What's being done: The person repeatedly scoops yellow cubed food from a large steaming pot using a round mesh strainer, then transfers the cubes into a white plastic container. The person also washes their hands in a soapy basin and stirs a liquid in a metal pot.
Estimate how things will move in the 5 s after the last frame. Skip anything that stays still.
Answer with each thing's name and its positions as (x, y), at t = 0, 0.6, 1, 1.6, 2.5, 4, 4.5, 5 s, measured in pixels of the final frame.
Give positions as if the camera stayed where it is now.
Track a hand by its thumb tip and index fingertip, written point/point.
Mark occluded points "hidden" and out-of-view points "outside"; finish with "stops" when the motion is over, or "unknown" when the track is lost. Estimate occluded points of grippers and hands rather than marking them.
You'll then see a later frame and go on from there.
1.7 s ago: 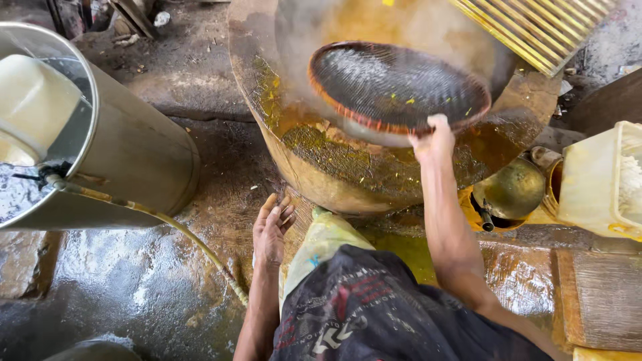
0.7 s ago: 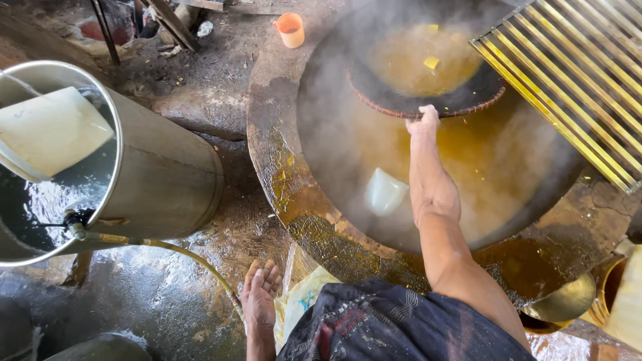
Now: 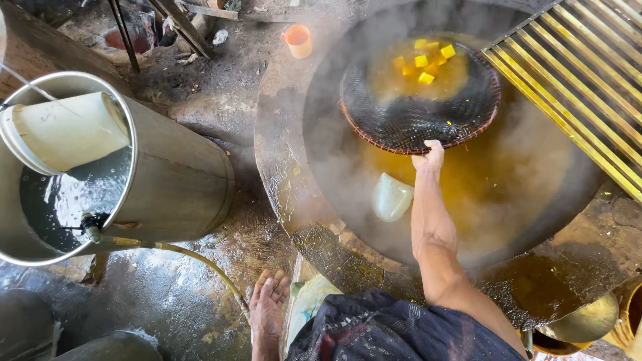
round woven mesh strainer: (419, 95) (398, 143) (317, 208) outside outside outside outside outside
bunch of yellow tofu cubes: (424, 60) (382, 110) (269, 188) outside outside hidden hidden hidden
left hand: (268, 282)/(266, 272) (275, 291)/(275, 279) (269, 356)/(259, 344) outside outside outside outside outside
right hand: (428, 134)/(431, 119) (436, 186)/(436, 168) (380, 249)/(371, 226) outside outside outside outside outside

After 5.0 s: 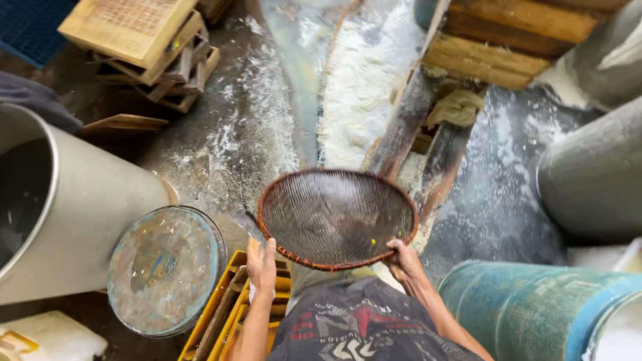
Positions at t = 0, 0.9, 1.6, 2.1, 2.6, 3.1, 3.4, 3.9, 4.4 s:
round woven mesh strainer: (337, 219) outside outside outside outside outside outside hidden hidden
left hand: (276, 243)/(267, 236) (381, 61)/(390, 56) (544, 214)/(535, 214) outside outside outside outside outside outside
right hand: (389, 244)/(391, 244) (401, 190)/(411, 185) outside outside outside outside outside outside outside

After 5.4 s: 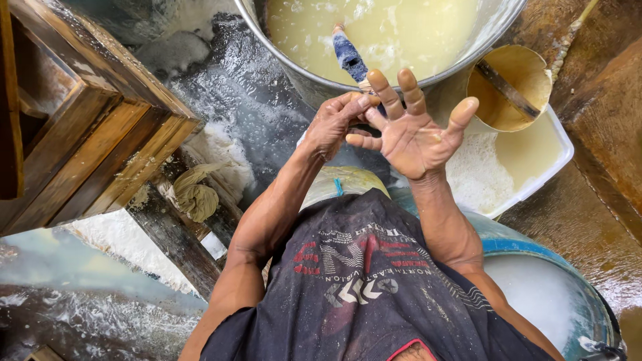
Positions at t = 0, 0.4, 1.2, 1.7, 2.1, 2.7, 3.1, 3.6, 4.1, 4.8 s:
left hand: (365, 97)/(379, 101) (371, 101)/(383, 102) (354, 86)/(377, 79) (315, 86)/(387, 78) (307, 87)/(381, 77) (304, 90)/(387, 76) (310, 95)/(393, 89) (316, 99)/(399, 95) (320, 93)/(400, 92) (382, 236)/(409, 211)
right hand: (476, 102)/(403, 72) (480, 110)/(406, 81) (462, 106)/(412, 82) (405, 107)/(385, 98) (401, 106)/(380, 94) (392, 139)/(392, 128) (392, 181)/(380, 153) (394, 184)/(369, 163) (386, 178)/(367, 155) (430, 155)/(410, 152)

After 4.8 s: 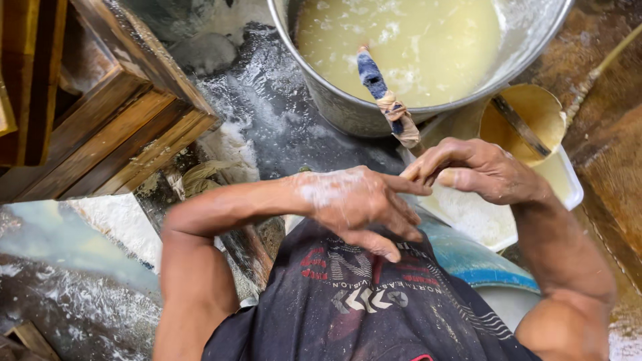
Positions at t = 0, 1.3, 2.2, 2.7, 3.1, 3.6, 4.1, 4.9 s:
left hand: (388, 254)/(415, 233) (381, 261)/(405, 231) (377, 260)/(391, 237) (377, 251)/(419, 233) (365, 252)/(397, 229) (367, 204)/(404, 189) (278, 105)/(275, 85) (438, 107)/(445, 83)
right hand: (442, 183)/(423, 177) (434, 302)/(469, 270) (442, 310)/(465, 277) (411, 314)/(435, 280) (399, 286)/(426, 258) (477, 192)/(479, 177) (444, 143)/(460, 135) (495, 147)/(491, 149)

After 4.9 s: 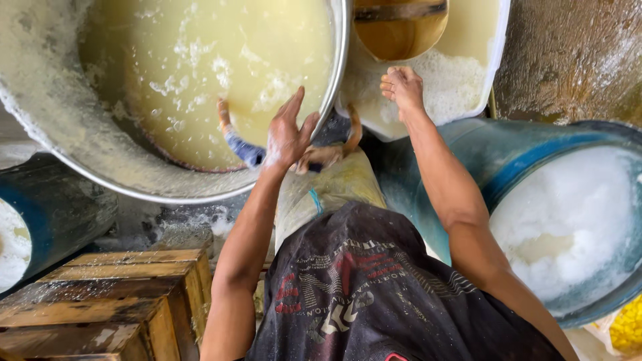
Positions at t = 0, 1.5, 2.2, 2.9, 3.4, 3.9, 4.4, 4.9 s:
cream plastic scoop bucket with wooden crossbar handle: (399, 20) (469, 50) (409, 49) (519, 71) outside outside (475, 60) (433, 67)
left hand: (312, 115)/(295, 89) (340, 89)/(326, 79) (340, 91)/(324, 79) (428, 66)/(417, 60) outside (428, 20)/outside (351, 65)/(328, 42) (355, 71)/(331, 52)
right hand: (389, 66)/(388, 67) (419, 72)/(424, 64) (386, 65)/(391, 62) (503, 118)/(497, 114) (602, 268)/(601, 239) (620, 122)/(603, 109) (432, 76)/(441, 65) (392, 79)/(397, 68)

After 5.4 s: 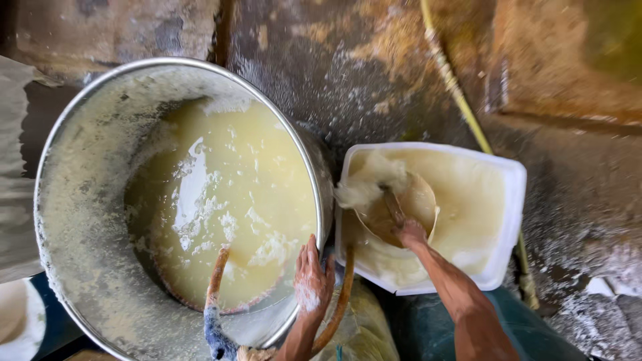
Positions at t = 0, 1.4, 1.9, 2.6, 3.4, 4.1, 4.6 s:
cream plastic scoop bucket with wooden crossbar handle: (397, 208) outside (465, 219) (445, 234) (402, 213) outside outside
left hand: (332, 256)/(310, 235) outside (325, 246)/(308, 225) (316, 271)/(301, 258) (328, 243)/(311, 223) outside outside
right hand: (391, 223)/(401, 220) outside (461, 243)/(476, 235) (405, 224)/(408, 214) (403, 234)/(415, 232) outside outside

